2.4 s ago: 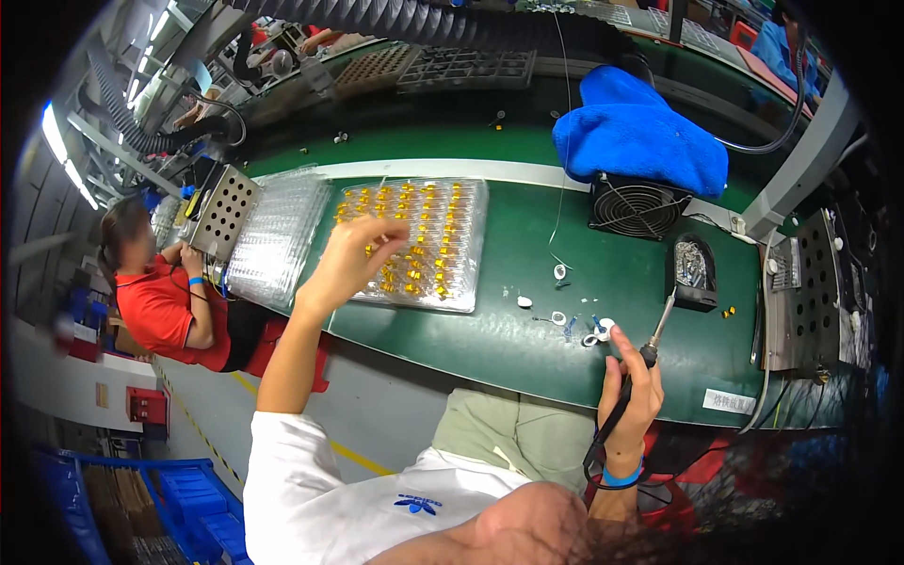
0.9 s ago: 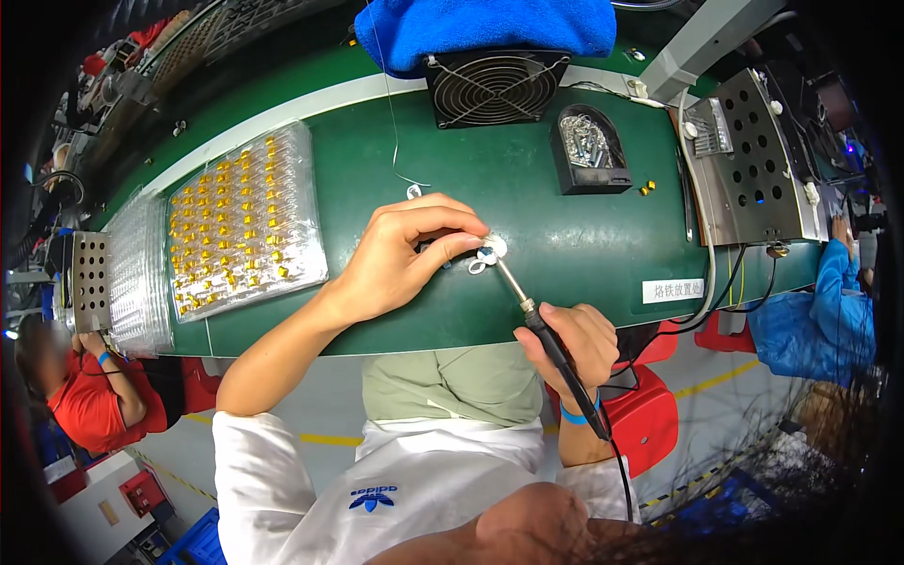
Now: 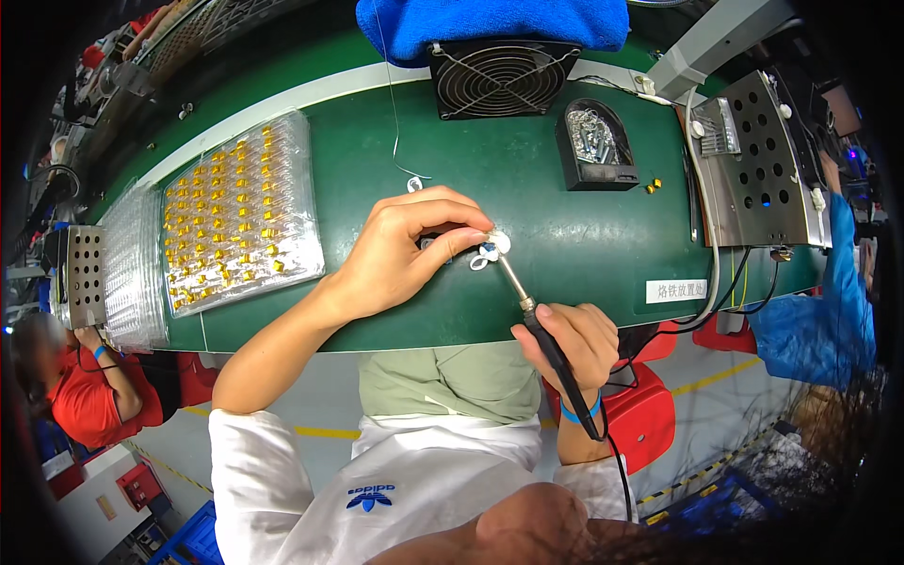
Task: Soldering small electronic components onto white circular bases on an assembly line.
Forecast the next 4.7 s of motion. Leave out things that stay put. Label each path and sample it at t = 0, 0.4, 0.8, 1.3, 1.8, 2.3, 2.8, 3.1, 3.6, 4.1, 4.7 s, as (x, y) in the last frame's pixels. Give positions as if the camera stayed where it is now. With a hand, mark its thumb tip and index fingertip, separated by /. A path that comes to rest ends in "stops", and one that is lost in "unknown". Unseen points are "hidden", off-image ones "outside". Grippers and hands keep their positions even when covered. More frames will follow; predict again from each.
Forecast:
black-handled soldering iron: (544, 336) (546, 336) (553, 335) (548, 337) (545, 335) (547, 337) (553, 335) (588, 298) (587, 252) (572, 277) (570, 272)
white earbud shell assembly: (486, 254) (487, 254) (490, 254) (493, 253) (492, 251) (493, 252) (499, 248) (481, 249) (297, 72) (320, 33) (320, 33)
white earbud shell assembly: hidden hidden hidden hidden hidden hidden hidden hidden (220, 78) (305, 122) (480, 237)
small yellow component: hidden hidden hidden (478, 238) (478, 237) (478, 238) (481, 236) (421, 156) (334, 57) (356, 50) (356, 50)
left hand: (472, 236)/(484, 226) (472, 237)/(484, 227) (480, 245)/(487, 229) (474, 249)/(493, 206) (474, 248)/(495, 207) (474, 249)/(496, 206) (479, 247)/(501, 209) (467, 257)/(485, 236) (312, 72)/(319, 50) (254, 61)/(261, 53) (462, 246)/(465, 235)
right hand: (514, 325)/(541, 305) (518, 324)/(542, 308) (524, 326)/(552, 305) (518, 326)/(546, 306) (515, 328)/(543, 306) (517, 328)/(544, 306) (523, 327)/(552, 305) (558, 281)/(588, 252) (563, 250)/(589, 208) (550, 270)/(579, 230) (532, 276)/(538, 264)

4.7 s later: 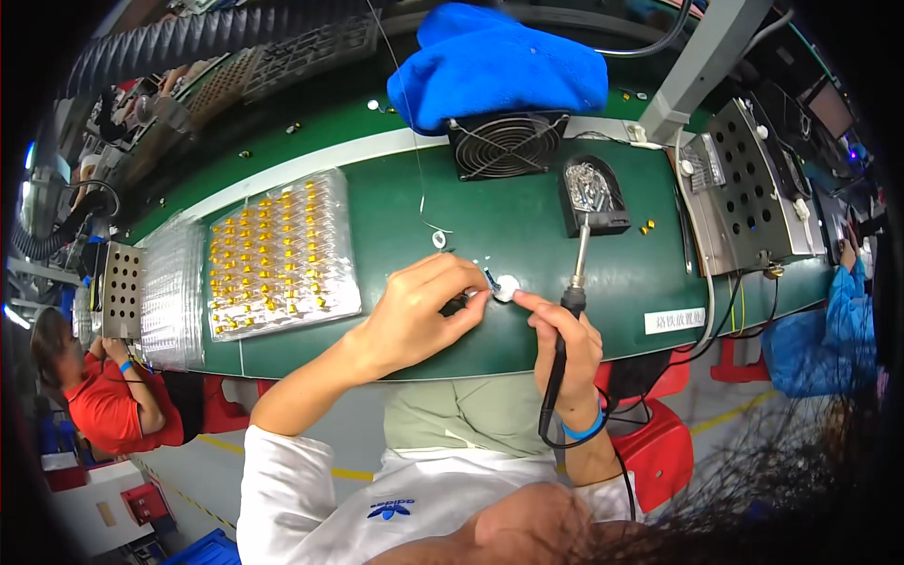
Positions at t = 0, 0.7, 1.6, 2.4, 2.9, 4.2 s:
black-handled soldering iron: (571, 311) (555, 305) (584, 352) (555, 369) stops
left hand: (479, 292)/(481, 283) (295, 277)/(298, 259) (474, 279)/(484, 272) (495, 286)/(507, 277) (496, 288)/(506, 277) (492, 297)/(507, 265)
right hand: (539, 316)/(542, 305) (523, 312)/(525, 302) (556, 372)/(581, 324) (533, 363)/(558, 345) stops

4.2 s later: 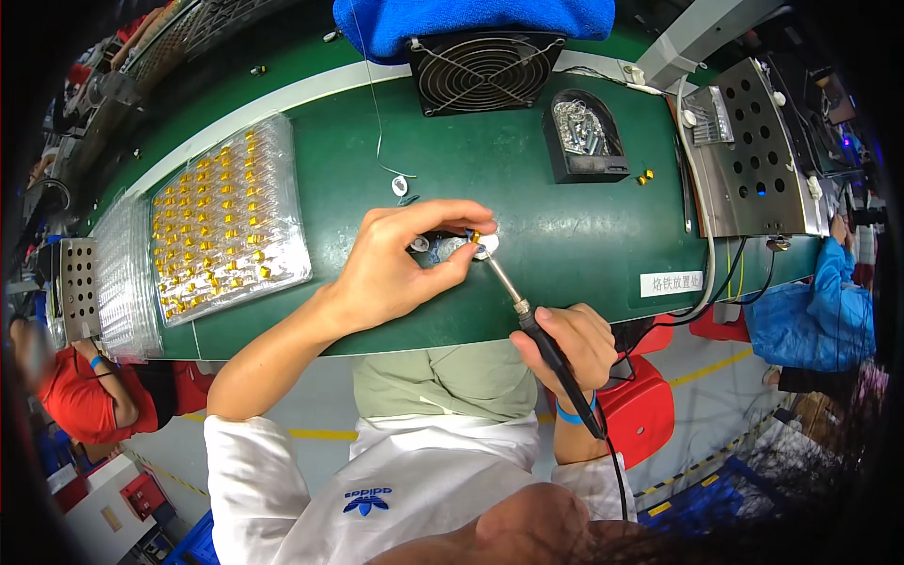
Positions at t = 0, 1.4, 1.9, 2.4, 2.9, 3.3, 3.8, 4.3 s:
black-handled soldering iron: (540, 336) (557, 297) (566, 289) (532, 269) (542, 267) (550, 287) (561, 335) (543, 332)
white earbud shell assembly: (480, 250) (281, 42) (281, 42) (281, 42) (281, 42) (281, 42) (281, 42) hidden
white earbud shell assembly: (420, 244) (420, 244) (435, 247) (482, 252) (472, 254) stops
small yellow component: (475, 236) (287, 54) (287, 54) (287, 54) (287, 54) (287, 54) hidden hidden
left hand: (465, 250)/(483, 212) (332, 130)/(342, 104) (433, 252)/(440, 241) (456, 267)/(462, 250) (206, 204)/(205, 190) (248, 185)/(250, 160) (457, 229)/(472, 217) (467, 242)/(477, 227)
right hand: (510, 331)/(539, 307) (523, 291)/(556, 258) (514, 295)/(543, 256) (501, 279)/(493, 258) (505, 278)/(509, 260) (514, 281)/(521, 259) (529, 338)/(559, 293) (515, 319)/(545, 299)

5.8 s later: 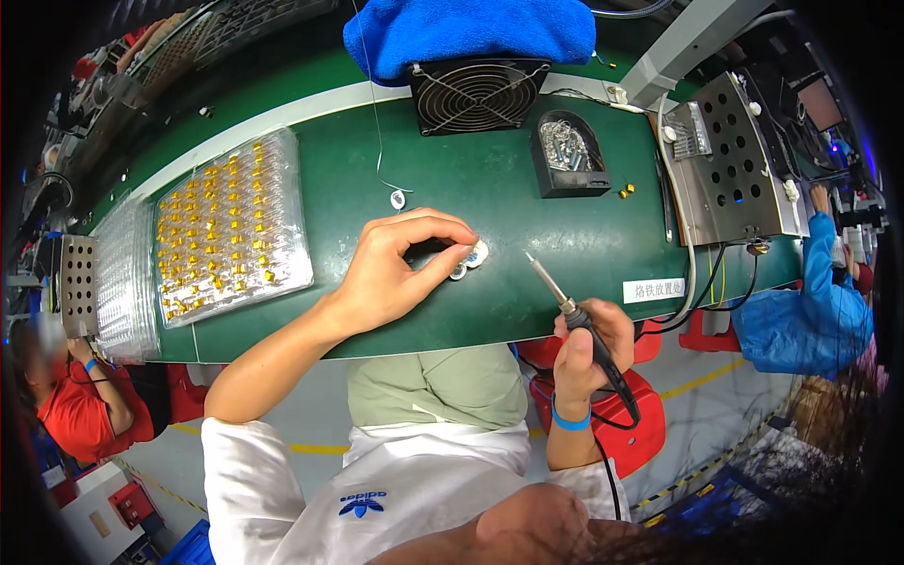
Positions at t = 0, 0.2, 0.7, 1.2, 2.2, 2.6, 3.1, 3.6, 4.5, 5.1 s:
black-handled soldering iron: (585, 331) (558, 331) (536, 330) (534, 331) (537, 331) (537, 331) (536, 331) (543, 331) (537, 332) (547, 329)
right hand: (573, 333)/(584, 303) (541, 330)/(568, 307) (516, 331)/(542, 307) (514, 330)/(538, 306) (515, 334)/(544, 307) (515, 333)/(543, 306) (515, 333)/(541, 306) (521, 331)/(550, 306) (517, 331)/(541, 307) (529, 326)/(555, 304)

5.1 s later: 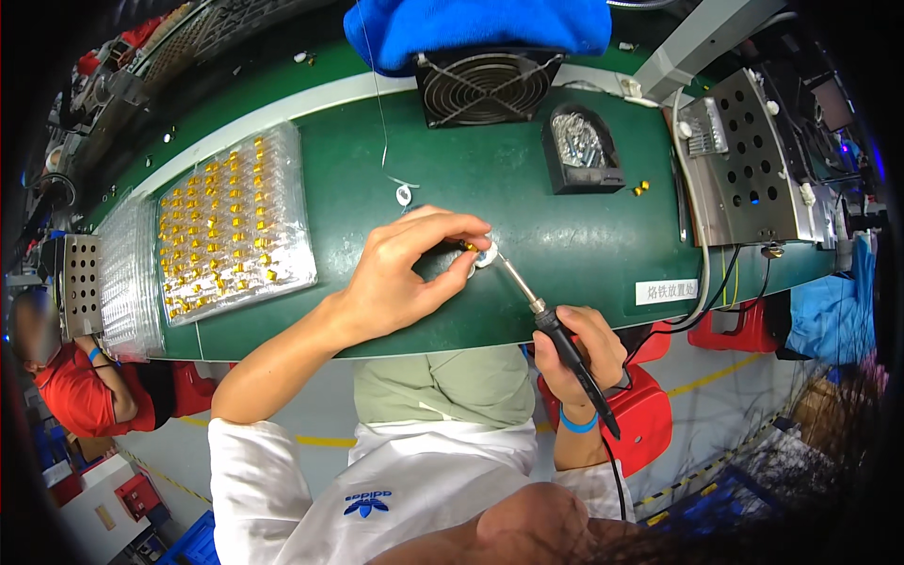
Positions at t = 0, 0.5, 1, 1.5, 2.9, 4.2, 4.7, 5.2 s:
black-handled soldering iron: (555, 333) (606, 244) (551, 281) (535, 293) (525, 287) (519, 309) (543, 342) (539, 341)
white earbud shell assembly: (482, 258) (413, 202) (328, 63) hidden hidden hidden hidden hidden
white earbud shell assembly: hidden (282, 58) hidden hidden (469, 283) (477, 266) stops
small yellow component: (470, 247) (406, 183) (331, 81) hidden hidden hidden hidden hidden
left hand: (465, 257)/(482, 230) (376, 198)/(387, 177) (254, 70)/(253, 61) (241, 98)/(247, 86) (462, 267)/(472, 252) (390, 240)/(401, 229) (453, 245)/(459, 230) (462, 256)/(470, 242)
right hand: (536, 330)/(563, 308) (587, 240)/(606, 202) (529, 273)/(551, 243) (514, 281)/(537, 249) (501, 286)/(495, 272) (481, 311)/(511, 277) (520, 340)/(551, 309) (513, 334)/(543, 310)

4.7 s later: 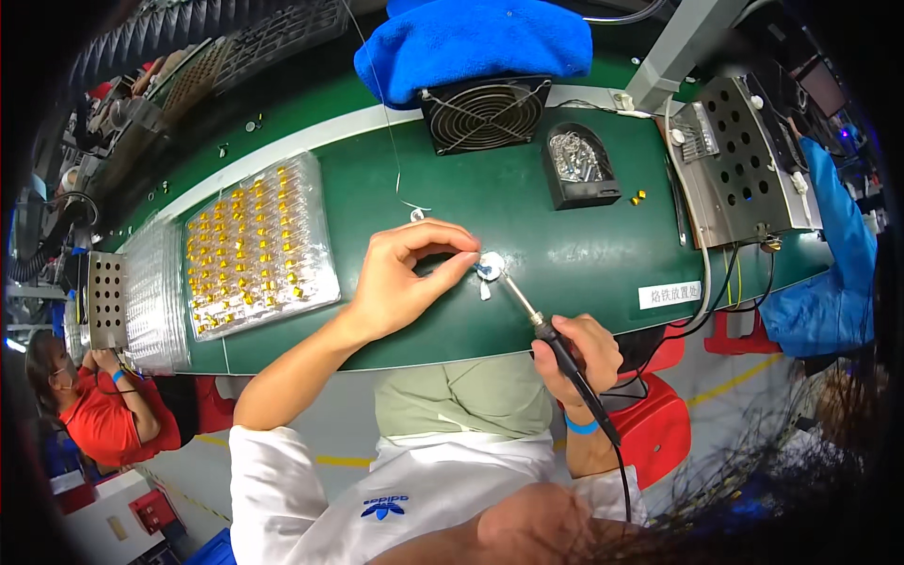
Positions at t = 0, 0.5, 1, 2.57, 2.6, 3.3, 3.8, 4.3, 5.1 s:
black-handled soldering iron: (554, 345) (550, 344) (548, 343) (548, 344) (548, 344) (553, 342) (569, 325) (553, 320) (541, 306)
white earbud shell assembly: (486, 277) (486, 275) (487, 276) (487, 280) (487, 280) (489, 279) (434, 238) (357, 87) (357, 87)
white earbud shell assembly: (223, 150) (223, 150) (223, 150) (223, 150) (223, 150) (223, 150) (223, 150) (299, 101) (483, 267)
small yellow component: hidden hidden hidden (480, 263) (480, 263) (482, 262) (420, 218) (341, 83) (341, 83)
left hand: (466, 257)/(472, 243) (475, 267)/(482, 254) (476, 267)/(481, 255) (472, 274)/(486, 235) (472, 274)/(486, 235) (474, 272)/(489, 236) (412, 224)/(416, 204) (300, 118)/(292, 110) (466, 270)/(472, 259)
right hand: (531, 344)/(560, 313) (525, 338)/(552, 315) (524, 339)/(550, 315) (523, 342)/(549, 317) (523, 342)/(549, 317) (529, 341)/(555, 316) (549, 327)/(570, 296) (528, 313)/(547, 284) (502, 298)/(529, 253)

